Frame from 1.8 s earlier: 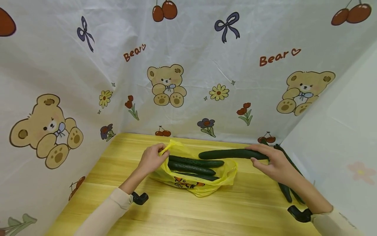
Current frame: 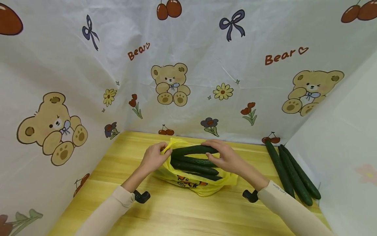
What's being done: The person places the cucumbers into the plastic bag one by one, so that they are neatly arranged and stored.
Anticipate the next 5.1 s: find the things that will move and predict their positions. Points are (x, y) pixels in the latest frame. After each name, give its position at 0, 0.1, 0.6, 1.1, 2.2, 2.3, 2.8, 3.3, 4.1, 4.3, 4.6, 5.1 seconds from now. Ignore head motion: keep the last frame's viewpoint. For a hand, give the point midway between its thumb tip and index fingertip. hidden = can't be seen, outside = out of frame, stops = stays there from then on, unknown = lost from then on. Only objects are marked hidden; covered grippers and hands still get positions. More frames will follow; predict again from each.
dark green cucumber: (192, 149) (190, 150) (190, 152) (193, 157) (199, 162) stops
dark green cucumber: (280, 168) (280, 168) (280, 168) (280, 168) (280, 168) (280, 168) (280, 168) (282, 169) (285, 169) (288, 168) (291, 161) (293, 158)
left hand: (173, 152) (173, 152) (173, 152) (172, 153) (173, 154) (173, 156) (172, 166) (170, 170) (172, 167) stops
right hand: (206, 150) (204, 150) (208, 152) (215, 158) (231, 163) (239, 164) (279, 170) unknown

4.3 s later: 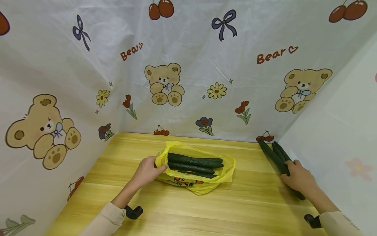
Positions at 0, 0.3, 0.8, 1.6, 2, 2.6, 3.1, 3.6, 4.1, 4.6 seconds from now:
dark green cucumber: (280, 165) (283, 158) (284, 154) (275, 148) (269, 148) (255, 149) (236, 152) (212, 155) (191, 155) (182, 154)
right hand: (288, 169) (291, 161) (296, 157) (293, 152) (287, 152) (276, 152) (255, 153) (232, 155) (207, 154) (193, 153)

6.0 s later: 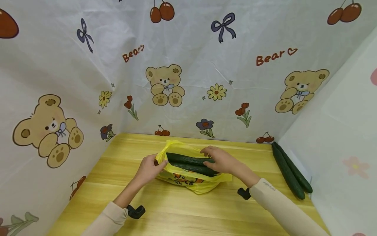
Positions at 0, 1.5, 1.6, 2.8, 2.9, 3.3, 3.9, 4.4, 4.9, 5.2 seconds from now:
dark green cucumber: (287, 172) (287, 172) (281, 169) (282, 158) (280, 158) (272, 155) (254, 152) (238, 152) (218, 158) (205, 161)
left hand: (169, 163) (171, 172) stops
right hand: (205, 160) (294, 174) (294, 180) (304, 166) (302, 165) (293, 162) (277, 158) (263, 157) (240, 160) (226, 162)

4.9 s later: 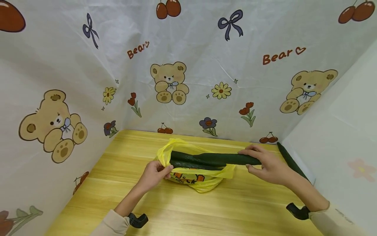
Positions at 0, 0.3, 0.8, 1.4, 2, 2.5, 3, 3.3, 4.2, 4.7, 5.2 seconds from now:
dark green cucumber: (227, 159) (212, 161) (195, 162) (186, 160) (188, 160) (190, 165) (193, 167) stops
left hand: (174, 170) (174, 171) (174, 171) (173, 167) (173, 167) (173, 165) (174, 162) (174, 161) (175, 166) (175, 167) (174, 170)
right hand: (244, 160) (230, 162) (207, 160) (194, 160) (196, 157) (199, 165) (211, 167) (217, 171) (244, 160) (294, 166) (304, 177)

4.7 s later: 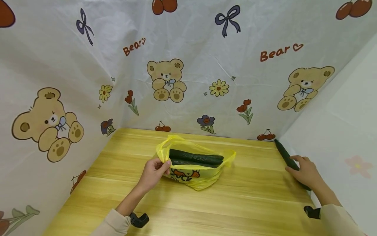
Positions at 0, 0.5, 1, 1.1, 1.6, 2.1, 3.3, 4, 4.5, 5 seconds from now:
dark green cucumber: (292, 165) (292, 165) (292, 166) (292, 166) (295, 160) (297, 151) (262, 144) (238, 151) (216, 153) (200, 150)
right hand: (291, 163) (301, 173) (301, 174) (300, 174) (304, 161) (311, 154) (280, 147) (257, 151) (235, 151) (218, 148)

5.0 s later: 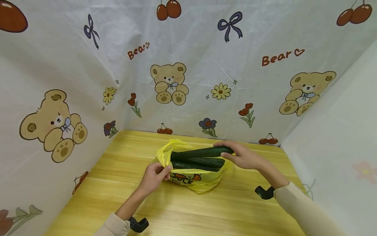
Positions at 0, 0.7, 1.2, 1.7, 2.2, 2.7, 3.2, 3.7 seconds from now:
dark green cucumber: (202, 153) (189, 153) (191, 153) (192, 154) (194, 155) (196, 160) stops
right hand: (220, 150) (201, 151) (203, 152) (204, 153) (206, 152) (210, 151) (225, 153) unknown

